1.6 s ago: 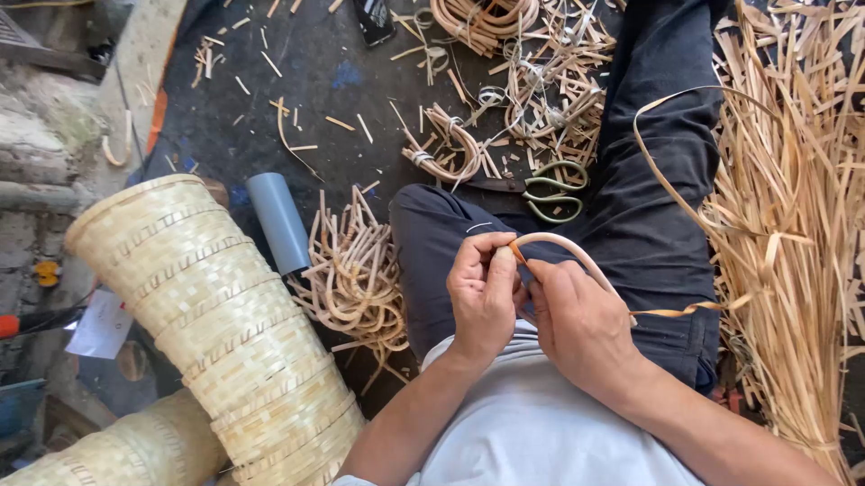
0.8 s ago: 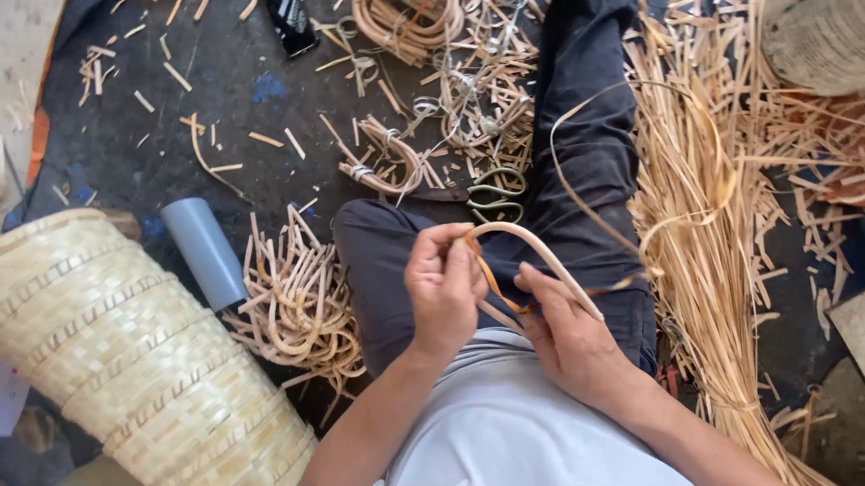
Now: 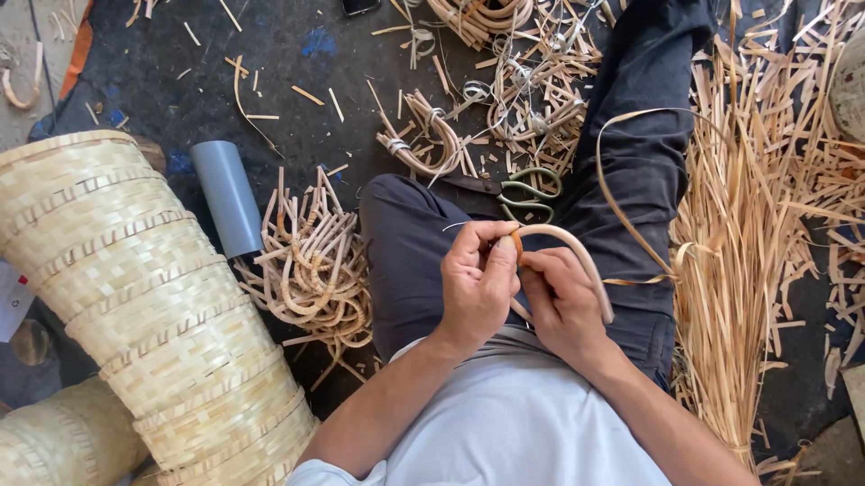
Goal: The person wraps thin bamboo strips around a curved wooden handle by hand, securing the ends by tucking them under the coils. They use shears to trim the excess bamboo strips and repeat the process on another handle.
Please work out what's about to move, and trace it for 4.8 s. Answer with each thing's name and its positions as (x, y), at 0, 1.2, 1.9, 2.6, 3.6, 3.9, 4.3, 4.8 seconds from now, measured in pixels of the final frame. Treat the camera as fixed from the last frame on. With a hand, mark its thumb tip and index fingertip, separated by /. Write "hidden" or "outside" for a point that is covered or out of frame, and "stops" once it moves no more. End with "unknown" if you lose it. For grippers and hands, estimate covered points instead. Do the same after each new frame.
curved wooden handle: (543, 229) (512, 255) (492, 252) (470, 245) (462, 245) (457, 244) (483, 268) (461, 244)
long thin bamboo strip: (654, 257) (642, 239) (609, 206) (571, 195) (608, 232) (567, 206) (527, 130) (603, 238)
left hand: (510, 243)/(514, 234) (486, 262)/(494, 254) (463, 264)/(471, 250) (440, 256)/(447, 244) (433, 262)/(439, 248) (426, 254)/(434, 243) (456, 271)/(463, 262) (432, 259)/(442, 245)
right hand: (527, 270)/(524, 257) (530, 286)/(517, 289) (520, 333)/(504, 294) (510, 290)/(499, 300) (507, 316)/(504, 302) (510, 298)/(502, 305) (467, 194)/(466, 202) (509, 326)/(503, 299)

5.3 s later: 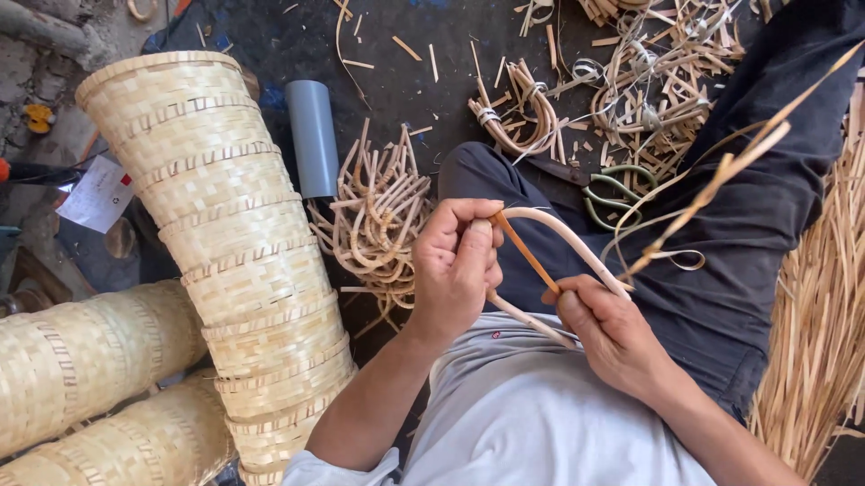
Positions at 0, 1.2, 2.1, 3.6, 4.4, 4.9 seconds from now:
curved wooden handle: (524, 212) (546, 260) (521, 228) (497, 225) (532, 275) (529, 244)
long thin bamboo strip: (679, 221) (727, 310) (664, 213) (665, 203) (666, 131) (722, 231)
left hand: (486, 224)/(495, 212) (524, 252)/(531, 247) (483, 232)/(493, 224) (462, 230)/(470, 221) (506, 278)/(516, 274) (497, 251)/(511, 239)
right hand: (565, 297)/(550, 302) (573, 364)/(563, 330) (558, 283)/(530, 286) (528, 303)/(512, 280) (555, 267)/(542, 251) (556, 328)/(548, 312)

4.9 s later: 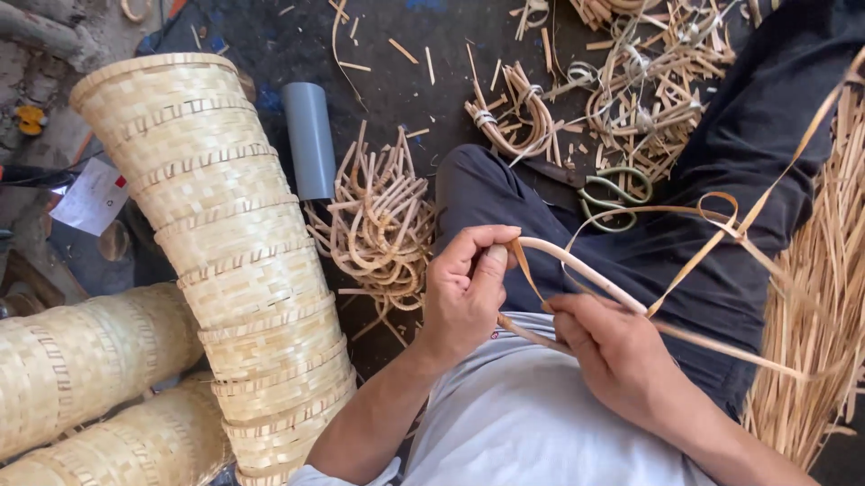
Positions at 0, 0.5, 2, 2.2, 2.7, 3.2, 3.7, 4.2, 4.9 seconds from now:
curved wooden handle: (535, 243) (543, 266) (538, 270) (541, 255) (546, 254) (518, 357) (547, 248) (521, 247) (528, 272)
long thin bamboo strip: (727, 229) (651, 191) (615, 266) (649, 229) (681, 208) (676, 140) (706, 177) (660, 166) (657, 190)
left hand: (504, 251)/(517, 239) (517, 267)/(530, 258) (510, 266)/(523, 256) (511, 258)/(523, 245) (516, 254)/(528, 248) (528, 281)/(533, 274) (518, 252)/(527, 240) (497, 250)/(509, 244) (504, 270)/(515, 265)
right hand: (562, 327)/(554, 311) (543, 234)/(539, 248) (579, 356)/(554, 316) (567, 326)/(550, 282) (549, 314)/(531, 329) (569, 305)/(562, 285) (575, 313)/(566, 307) (557, 324)/(526, 299) (545, 309)/(546, 324)

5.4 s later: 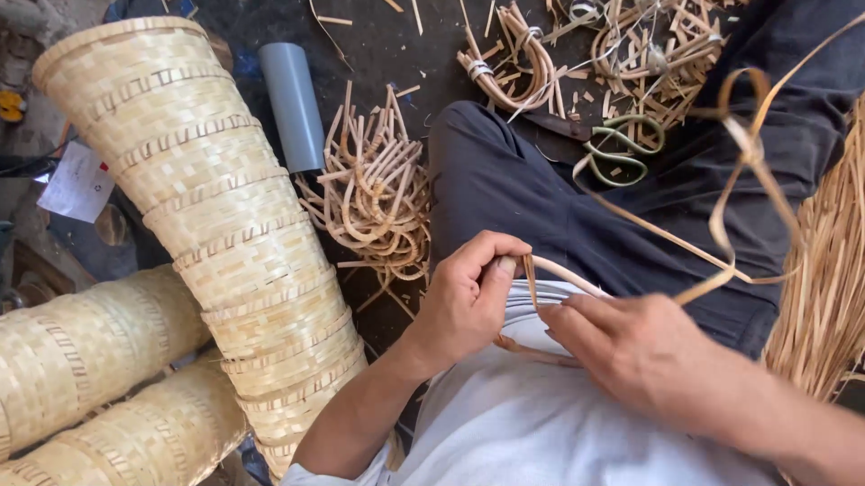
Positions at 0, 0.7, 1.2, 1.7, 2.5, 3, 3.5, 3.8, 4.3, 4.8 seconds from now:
curved wooden handle: (543, 263) (536, 264) (546, 272) (541, 262) (558, 281) (599, 264) (576, 299) (585, 290) (577, 271) (565, 260)
long thin bamboo strip: (724, 243) (709, 152) (755, 120) (755, 221) (767, 164) (822, 225) (856, 295) (842, 338) (827, 358) (806, 332)
left hand: (509, 260)/(525, 252) (505, 262)/(519, 251) (515, 274)/(528, 265) (502, 266)/(525, 259) (542, 278)/(552, 267) (579, 276)/(598, 258) (585, 310)/(569, 271) (580, 299)/(577, 277) (573, 283)/(569, 261) (552, 269)/(552, 253)
right hand: (583, 350)/(549, 310) (546, 295)/(546, 310) (584, 267)/(569, 242) (550, 318)/(535, 300) (571, 312)/(564, 286) (587, 298)/(559, 284) (606, 314)/(586, 309) (595, 305)/(574, 302) (601, 283)/(580, 287) (590, 270)/(569, 278)

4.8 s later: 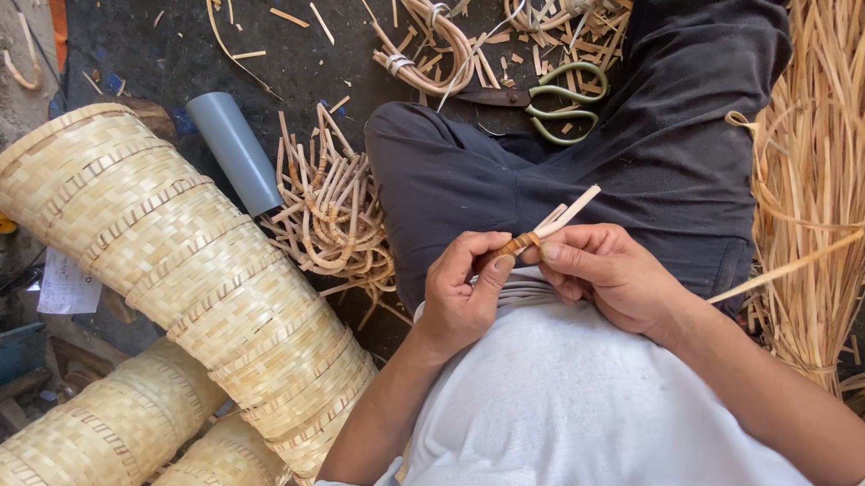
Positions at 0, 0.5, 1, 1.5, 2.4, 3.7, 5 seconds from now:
curved wooden handle: (522, 243) (514, 251) (492, 244) (494, 237) (529, 253) (537, 241) (527, 263)
long thin bamboo strip: (784, 270) (804, 228) (732, 246) (576, 312) (577, 235) (716, 184) (667, 209)
left hand: (507, 258)/(504, 242) (488, 259)/(494, 245) (458, 251)/(463, 237) (464, 249)/(468, 235) (510, 253)/(516, 242) (522, 245)/(522, 234) (506, 262)/(515, 255)
right hand: (551, 246)/(533, 258) (559, 257)/(557, 232) (572, 294)/(558, 276) (630, 351)/(617, 344) (617, 238)/(603, 208) (543, 222)/(546, 235) (558, 329)/(557, 230)

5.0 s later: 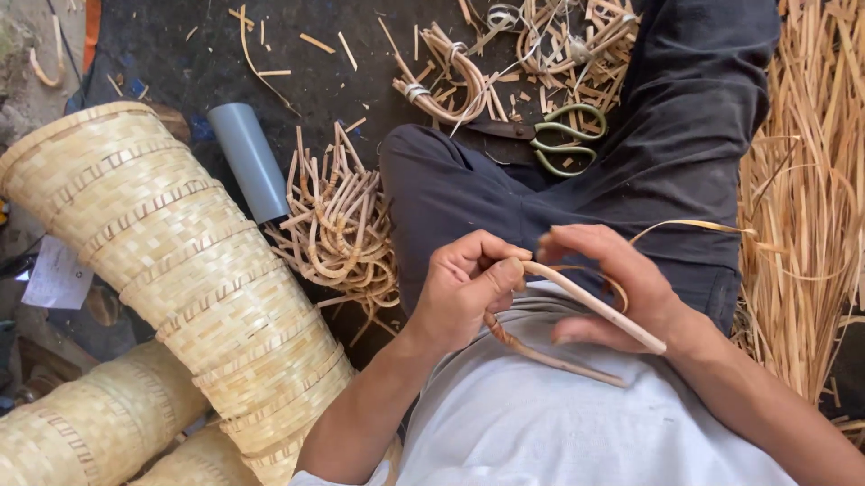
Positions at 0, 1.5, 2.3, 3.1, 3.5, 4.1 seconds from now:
curved wooden handle: (535, 269) (533, 259) (542, 247) (544, 257) (556, 232) (526, 235)
long thin bamboo strip: (670, 223) (658, 204) (689, 195) (688, 196) (696, 183) (659, 201)
left hand: (515, 266)/(523, 260) (514, 267)/(521, 251) (523, 261)/(528, 238) (543, 261)/(530, 236) (535, 249)/(543, 228) (493, 248)/(503, 236)
right hand: (562, 335)/(566, 237) (548, 286)/(540, 297) (566, 289)/(548, 261) (581, 260)/(556, 267) (567, 251)/(546, 248) (556, 296)/(540, 288)

